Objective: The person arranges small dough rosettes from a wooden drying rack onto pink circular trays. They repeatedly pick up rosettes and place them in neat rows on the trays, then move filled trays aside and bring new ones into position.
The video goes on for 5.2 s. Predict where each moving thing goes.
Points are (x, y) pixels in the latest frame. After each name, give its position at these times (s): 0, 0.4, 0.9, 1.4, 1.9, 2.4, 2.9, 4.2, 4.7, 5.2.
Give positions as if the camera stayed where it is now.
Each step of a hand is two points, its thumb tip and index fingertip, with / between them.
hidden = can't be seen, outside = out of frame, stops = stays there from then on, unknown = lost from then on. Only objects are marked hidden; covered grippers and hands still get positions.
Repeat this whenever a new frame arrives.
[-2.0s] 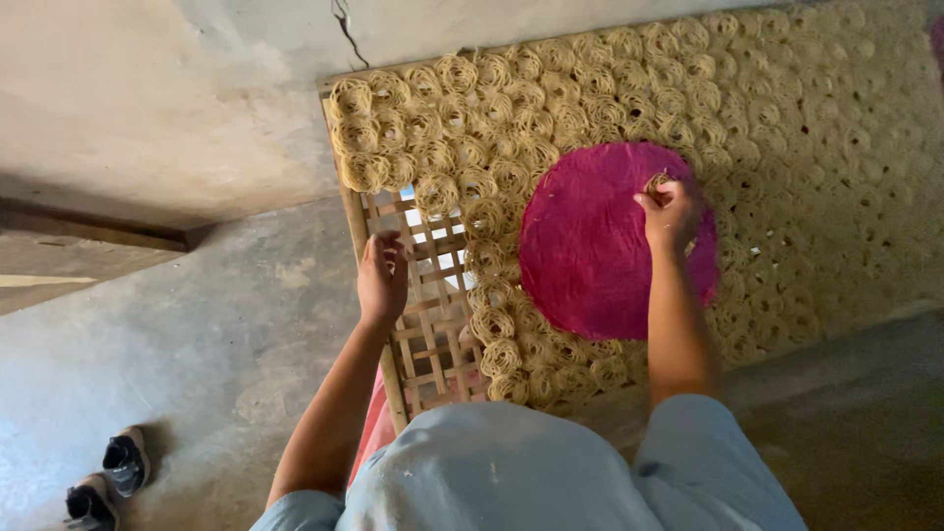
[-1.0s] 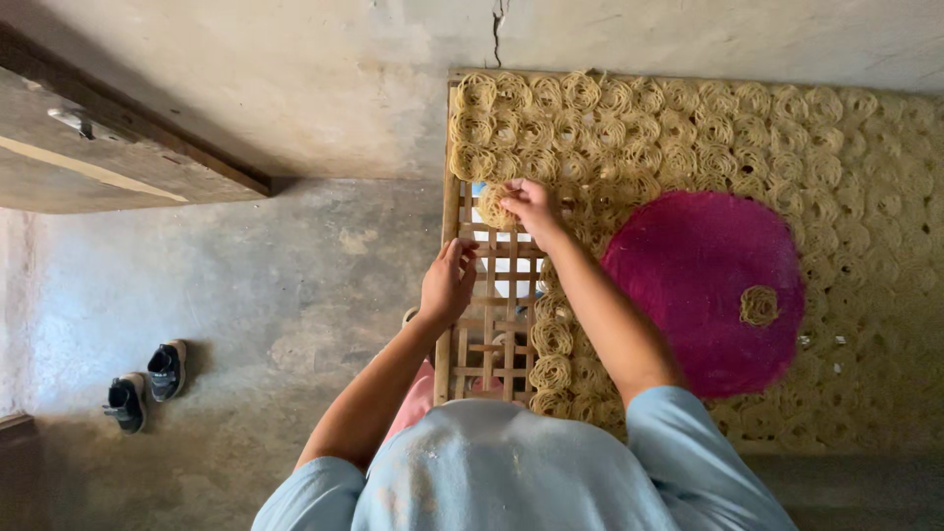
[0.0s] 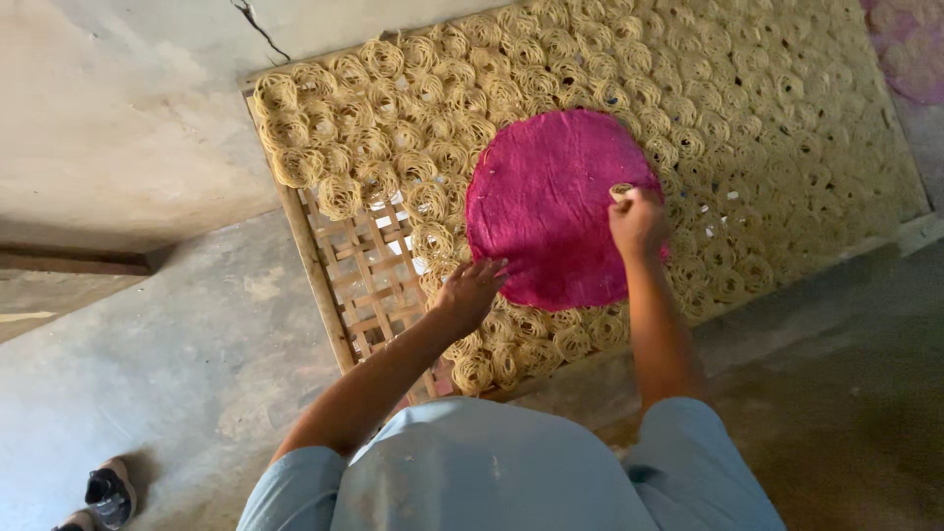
round pink mat: (563, 208) (563, 208) (563, 208) (563, 208) (588, 201) (776, 146) (742, 173) stops
dough rosette: (624, 195) (579, 154) (301, 203) (309, 199) stops
dough rosette: hidden hidden hidden hidden (503, 209) (503, 209) (501, 209) (394, 215) stops
dough rosette: hidden hidden hidden hidden (507, 256) (507, 256) (507, 256) (513, 256) (454, 294) (374, 243)
left hand: (488, 296)/(506, 272) (421, 290)/(427, 267) (336, 303)/(334, 281) (421, 290)/(425, 263) (465, 264)/(482, 233) (469, 228)/(480, 207) (500, 215)/(496, 199) (442, 298)/(447, 280) (430, 282)/(452, 284) (346, 276)/(354, 258)
right hand: (630, 196)/(635, 195) (581, 144)/(582, 137) (316, 188)/(303, 174) (459, 203)/(476, 181) (560, 195)/(561, 199) (877, 155)/(893, 148) (533, 212)/(527, 218) (520, 247)/(518, 226) (455, 302)/(457, 291) (374, 235)/(374, 226)

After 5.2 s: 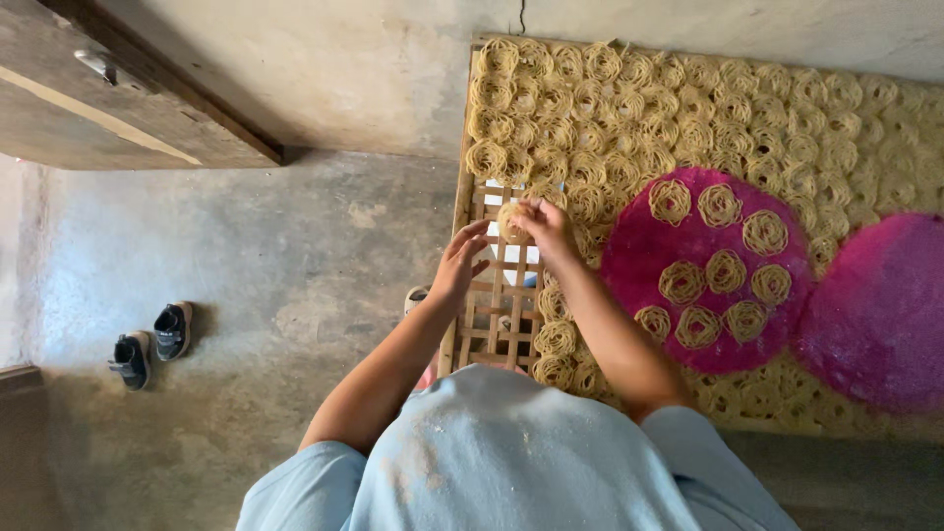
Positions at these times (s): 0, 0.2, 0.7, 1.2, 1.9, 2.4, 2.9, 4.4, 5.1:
dough rosette: (515, 221) (501, 202) (518, 202) stops
dough rosette: (670, 201) (670, 201) (671, 200) (701, 151) (485, 194) stops
dough rosette: (680, 282) (680, 282) (680, 282) (680, 282) (680, 282) (682, 279) (767, 288) hidden hidden
dough rosette: (652, 323) (652, 323) (652, 323) (652, 323) (652, 323) (650, 328) (654, 344) (514, 228) (515, 237)
dough rosette: (698, 327) (698, 327) (698, 327) (698, 327) (698, 327) (698, 327) (698, 327) (698, 327) (716, 340)
left hand: (475, 239)/(485, 228) (466, 245)/(473, 235) (475, 255)/(479, 249) (470, 257)/(473, 249) (472, 263)/(475, 253) (613, 322)/(626, 301) (649, 347)/(646, 338) (470, 289)/(472, 266) (540, 310)/(550, 293)
right hand: (513, 215)/(514, 207) (508, 193)/(509, 177) (643, 214)/(655, 205) (696, 131)/(698, 128) (501, 199)/(509, 165) (661, 284)/(671, 283) (787, 287)/(775, 278) (519, 231)/(528, 203) (716, 338)/(719, 339)

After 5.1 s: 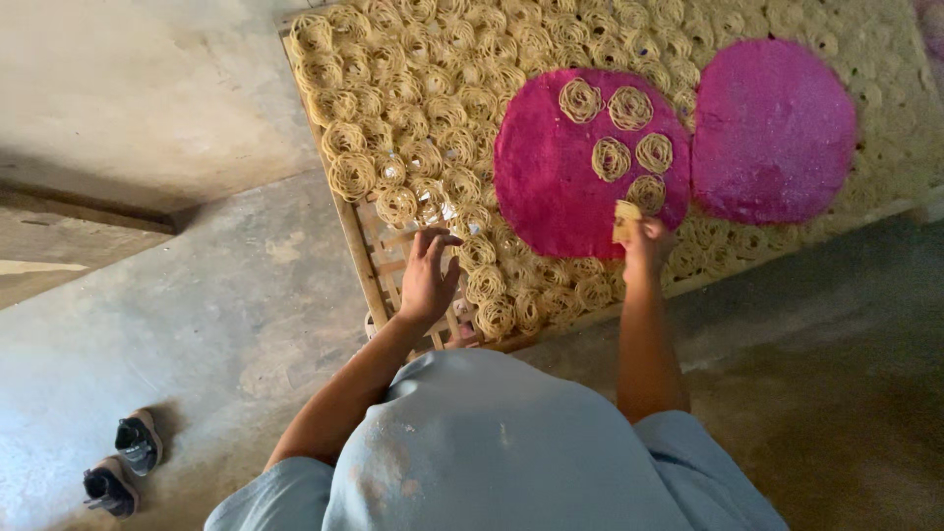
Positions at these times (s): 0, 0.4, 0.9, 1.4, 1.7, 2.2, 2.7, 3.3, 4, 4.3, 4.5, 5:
dough rosette: (625, 223) (544, 195) (355, 212) stops
dough rosette: (646, 193) (646, 193) (646, 193) (646, 193) (643, 192) (720, 230) (653, 215) (435, 229) (440, 227) stops
dough rosette: (611, 158) (611, 158) (611, 158) (611, 158) (611, 158) (603, 160) (523, 115) (364, 256) (407, 232) stops
dough rosette: (580, 100) (580, 100) (580, 100) (580, 100) (580, 100) (580, 100) (580, 100) (580, 100) (580, 100) (580, 100) (580, 100) (593, 69)
left hand: (454, 263)/(455, 242) (411, 272)/(407, 253) (355, 286)/(348, 272) (416, 270)/(417, 252) (520, 233)/(536, 216) (580, 180)/(596, 167) (504, 107)/(512, 105) (364, 255)/(361, 242) (382, 268)/(378, 249) (385, 272)/(382, 255) stops
right hand: (629, 220)/(632, 221) (549, 195)/(553, 191) (370, 199)/(368, 187) (566, 167)/(581, 156) (619, 194)/(637, 189) (740, 225)/(724, 215) (652, 217)/(653, 209) (446, 226)/(442, 206) (414, 231)/(411, 214) (422, 224)/(424, 193) (515, 145)/(526, 125) (593, 65)/(599, 58)

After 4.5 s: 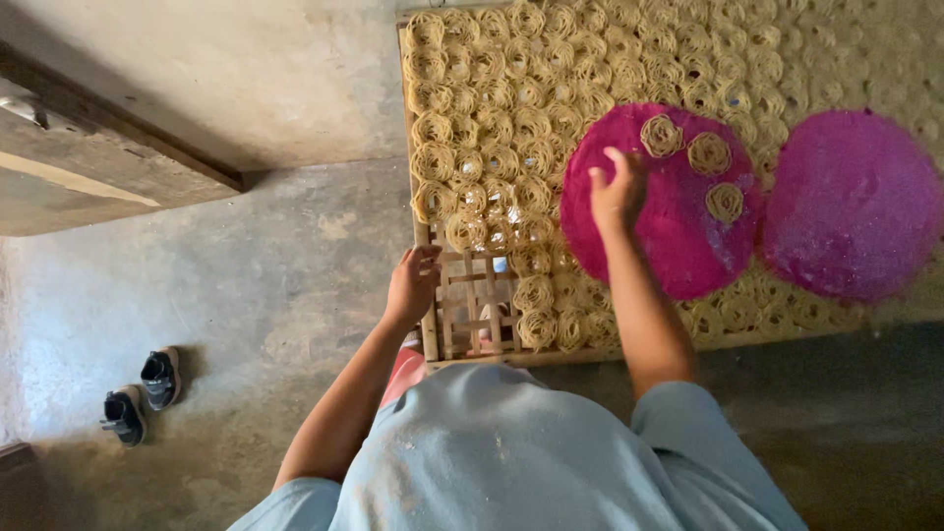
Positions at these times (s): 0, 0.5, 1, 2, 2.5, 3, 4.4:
dough rosette: (661, 136) (680, 112) (465, 206) (437, 237) stops
dough rosette: (724, 202) (724, 202) (724, 202) (722, 201) (788, 243) (792, 251) (504, 264)
dough rosette: (708, 153) (708, 153) (708, 153) (708, 153) (701, 154) (639, 63) (506, 295)
left hand: (437, 267)/(437, 251) (438, 268)/(436, 252) (418, 257)/(415, 245) (600, 218)/(617, 209) (682, 159)/(698, 144) (629, 45)/(634, 47) (471, 296)/(474, 284)
right hand: (587, 170)/(603, 152) (679, 109)/(686, 104) (476, 198)/(468, 188) (697, 203)/(712, 198) (808, 240)/(802, 241) (804, 253)/(799, 246) (514, 279)/(511, 273)

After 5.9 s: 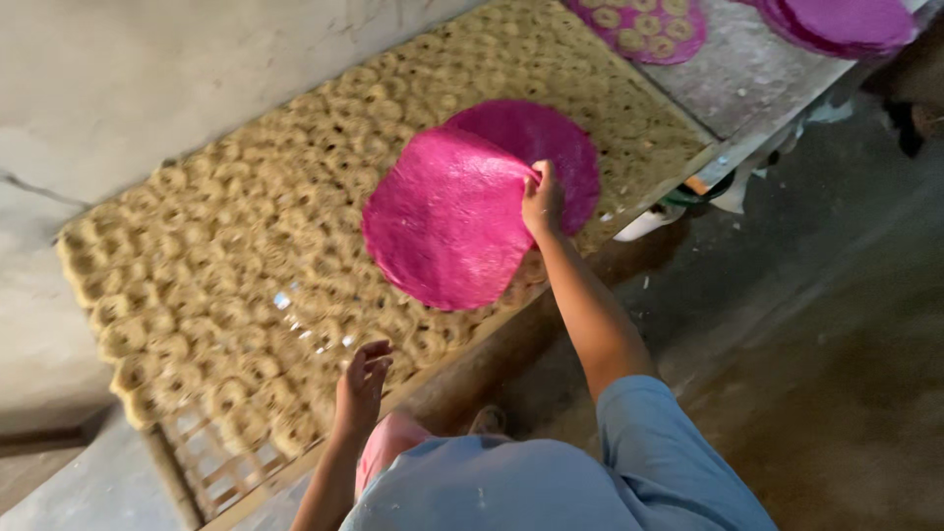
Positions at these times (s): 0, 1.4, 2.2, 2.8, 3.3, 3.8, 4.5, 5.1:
round pink mat: (543, 152) outside (834, 1) hidden hidden hidden hidden hidden
round pink mat: (450, 217) outside outside hidden hidden hidden hidden hidden
round pink mat: (642, 18) (642, 18) (627, 18) outside (526, 100) (333, 299) stops
dough rosette: hidden (592, 27) (586, 28) hidden hidden (302, 359) (293, 366) (279, 431)
dough rosette: hidden outside (576, 1) hidden hidden (257, 342) stops
dough rosette: hidden (610, 1) (600, 5) hidden hidden (287, 311) stops
left hand: (382, 362)/(383, 349) (500, 180)/(491, 172) (612, 152)/(601, 146) (585, 179)/(577, 169) (506, 415)/(486, 404) (417, 460)/(400, 453) (343, 383)/(346, 371) (266, 450)/(280, 433)
right hand: (525, 170)/(532, 167) outside (646, 47)/(655, 45) outside outside/(491, 6) (397, 215)/(396, 219) (321, 353)/(324, 342) (307, 425)/(307, 413)

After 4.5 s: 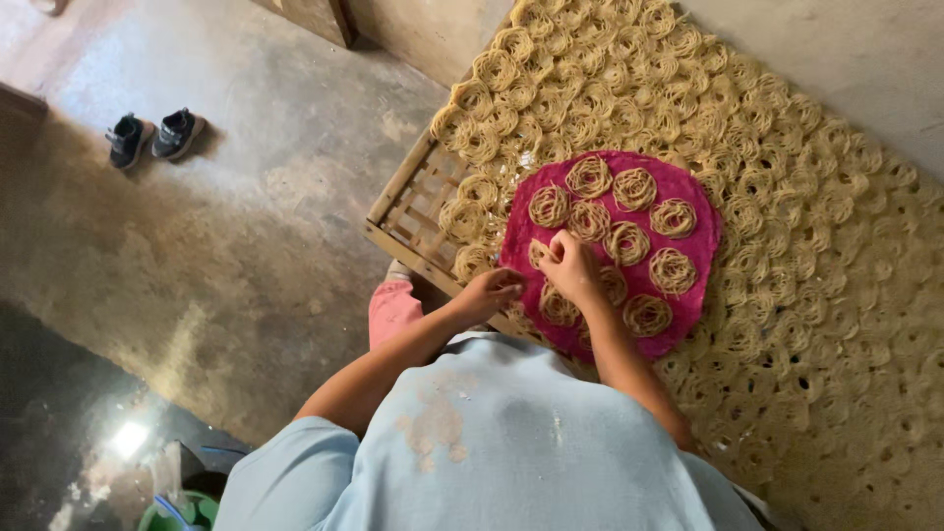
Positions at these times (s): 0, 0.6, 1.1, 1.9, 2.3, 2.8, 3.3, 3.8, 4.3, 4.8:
dough rosette: (543, 254) (471, 258) (452, 260) stops
dough rosette: (549, 207) (549, 207) (549, 207) (527, 175) (452, 181) (428, 190) (397, 181) (396, 183) (390, 178) (454, 171)
dough rosette: (587, 221) (587, 221) (587, 221) (587, 221) (587, 221) (594, 220) (633, 248) (470, 177) (450, 165) hidden
left hand: (519, 283)/(527, 278) (439, 241)/(452, 241) (412, 234)/(424, 229) (395, 217)/(407, 207) (452, 210)/(458, 201) (429, 203)/(435, 188) (399, 192)/(406, 180) (399, 194)/(403, 179) (398, 195)/(405, 181) (416, 185)/(422, 160)
right hand: (541, 253)/(553, 252) (472, 268)/(480, 261) (477, 262)/(497, 247) (538, 172)/(535, 182) (471, 199)/(472, 189) (593, 239)/(601, 237) (677, 248)/(672, 249) (503, 194)/(509, 192) (475, 191)/(483, 170) (457, 183)/(464, 175)

